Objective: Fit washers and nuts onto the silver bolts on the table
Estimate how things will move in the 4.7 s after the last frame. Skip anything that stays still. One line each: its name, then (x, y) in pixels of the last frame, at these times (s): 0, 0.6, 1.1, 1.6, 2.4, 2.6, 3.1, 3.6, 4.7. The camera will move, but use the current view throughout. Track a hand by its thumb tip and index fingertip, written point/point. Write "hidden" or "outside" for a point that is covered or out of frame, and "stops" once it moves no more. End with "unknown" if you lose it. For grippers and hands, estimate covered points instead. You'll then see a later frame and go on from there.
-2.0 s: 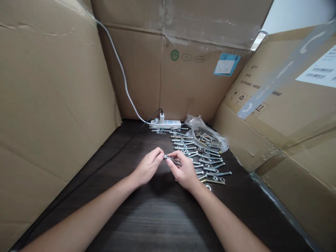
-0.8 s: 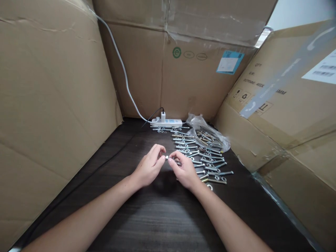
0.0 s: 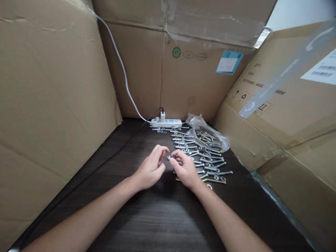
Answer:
silver bolt: (174, 160) (173, 160) (173, 160) (173, 159) (173, 161) (174, 162) (172, 160) (210, 131) hidden
left hand: (164, 162)/(169, 157) (167, 158)/(168, 159) (165, 161)/(170, 157) (164, 163)/(171, 155) (166, 165)/(171, 159) (168, 162)/(169, 162) (169, 163)/(170, 160) (169, 162)/(168, 168) (171, 171)/(174, 172)
right hand: (171, 160)/(171, 161) (171, 160)/(171, 162) (172, 159)/(172, 162) (173, 157)/(174, 163) (175, 155)/(179, 163) (175, 155)/(179, 164) (175, 156)/(177, 164) (210, 132)/(209, 133) (206, 160)/(203, 161)

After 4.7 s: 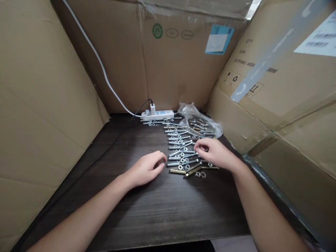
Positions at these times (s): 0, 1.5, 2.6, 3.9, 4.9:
gold bolt: (177, 172) (178, 172) hidden (173, 154) (178, 160)
left hand: (163, 165)/(166, 166) (174, 173)/(173, 174) (188, 181)/(185, 179) (171, 156)/(169, 157) (175, 163)/(175, 164)
right hand: (198, 150)/(195, 152) (200, 167)/(196, 167) (208, 164)/(204, 165) (193, 154)/(192, 155) (184, 163)/(180, 158)

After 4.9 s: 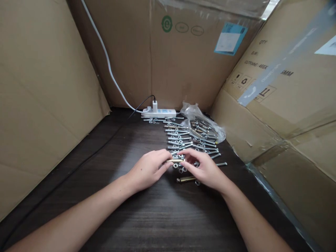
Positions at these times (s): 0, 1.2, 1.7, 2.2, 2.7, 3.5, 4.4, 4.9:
gold bolt: (176, 160) (183, 153) (183, 152) (187, 152) (187, 153) (184, 155) (178, 157) (180, 159)
hex nut: hidden hidden hidden hidden (172, 169) (168, 164) (169, 157) (170, 158)
left hand: (172, 163)/(172, 164) (172, 174)/(176, 173) (176, 181)/(178, 180) (172, 173)/(175, 173) (171, 172)/(175, 169) (168, 167)/(170, 165) (169, 162)/(172, 159) (170, 162)/(173, 159)
right hand: (181, 164)/(177, 158) (188, 156)/(186, 154) (189, 156)/(187, 154) (193, 155)/(190, 154) (193, 155)/(191, 155) (189, 159)/(187, 159) (185, 157)/(183, 161) (186, 156)/(192, 167)

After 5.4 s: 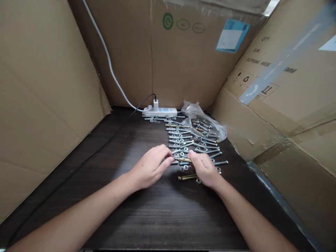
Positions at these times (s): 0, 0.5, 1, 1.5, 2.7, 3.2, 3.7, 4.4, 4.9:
gold bolt: (182, 159) (182, 159) (182, 160) (182, 160) (177, 158) (213, 134) (213, 132) hidden hidden
left hand: (172, 159)/(171, 161) (170, 161)/(175, 161) (170, 166)/(174, 158) (170, 163)/(173, 160) (171, 161)/(171, 160) (167, 160)/(168, 163) (167, 162)/(169, 165) (182, 183)/(181, 177) (186, 180)/(181, 181)
right hand: (189, 152)/(197, 166) (188, 152)/(196, 166) (188, 152)/(197, 166) (187, 153)/(197, 167) (181, 162)/(176, 160) (214, 135)/(211, 133) (215, 134)/(212, 132) (209, 175)/(203, 171) (216, 177)/(211, 177)

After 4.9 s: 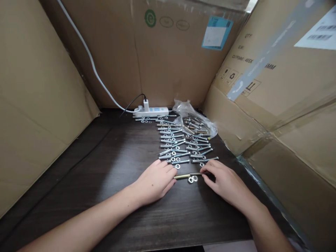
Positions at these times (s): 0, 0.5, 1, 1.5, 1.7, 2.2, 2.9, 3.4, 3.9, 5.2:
thick gold bolt: (182, 176) (165, 152) (164, 154) (165, 154) (165, 155) (161, 158) (164, 158) (168, 153) (180, 138) (180, 139)
left hand: (177, 180)/(172, 181) (159, 157)/(160, 156) (157, 155)/(158, 152) (158, 158)/(160, 155) (157, 158)/(161, 156) (152, 160)/(156, 159) (157, 157)/(165, 156) (155, 152)/(160, 155) (178, 177)/(181, 181) (173, 182)/(179, 182)
right hand: (206, 174)/(202, 174) (171, 145)/(172, 151) (169, 149)/(167, 154) (170, 149)/(167, 154) (170, 150)/(167, 155) (168, 153)/(163, 158) (160, 161)/(158, 162) (166, 154)/(167, 159) (183, 139)/(182, 146) (182, 140)/(184, 148)

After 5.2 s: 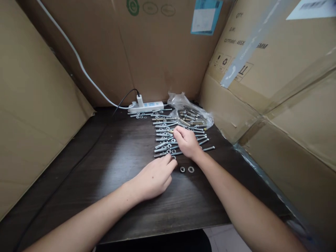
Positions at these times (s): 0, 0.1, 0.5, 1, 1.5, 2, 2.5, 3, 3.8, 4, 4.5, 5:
thick gold bolt: (173, 132) (173, 131) (171, 132) (174, 131) (173, 131) (169, 136) (158, 147) (159, 141) (165, 141) (167, 143) (196, 121) (188, 124)
large flat washer: (191, 169) (191, 169) (191, 169) (192, 169) (191, 202) (168, 157) (148, 118) (155, 139) (160, 141) hidden hidden hidden
left hand: (168, 173)/(175, 173) (169, 171)/(175, 171) (170, 165)/(173, 171) (192, 172)/(191, 168) (193, 232)/(191, 209) (154, 156)/(152, 164) (145, 115)/(143, 123) (153, 138)/(155, 144) (158, 146)/(162, 146) (157, 145)/(159, 148) (168, 163)/(170, 163) (172, 171)/(168, 169)
right hand: (175, 132)/(178, 140) (176, 131)/(178, 139) (174, 133)/(176, 140) (177, 131)/(179, 139) (176, 131)/(179, 140) (170, 136)/(174, 145) (159, 146)/(167, 154) (160, 143)/(164, 150) (160, 145)/(160, 145) (159, 148)/(157, 142) (186, 122)/(187, 118) (182, 125)/(184, 121)

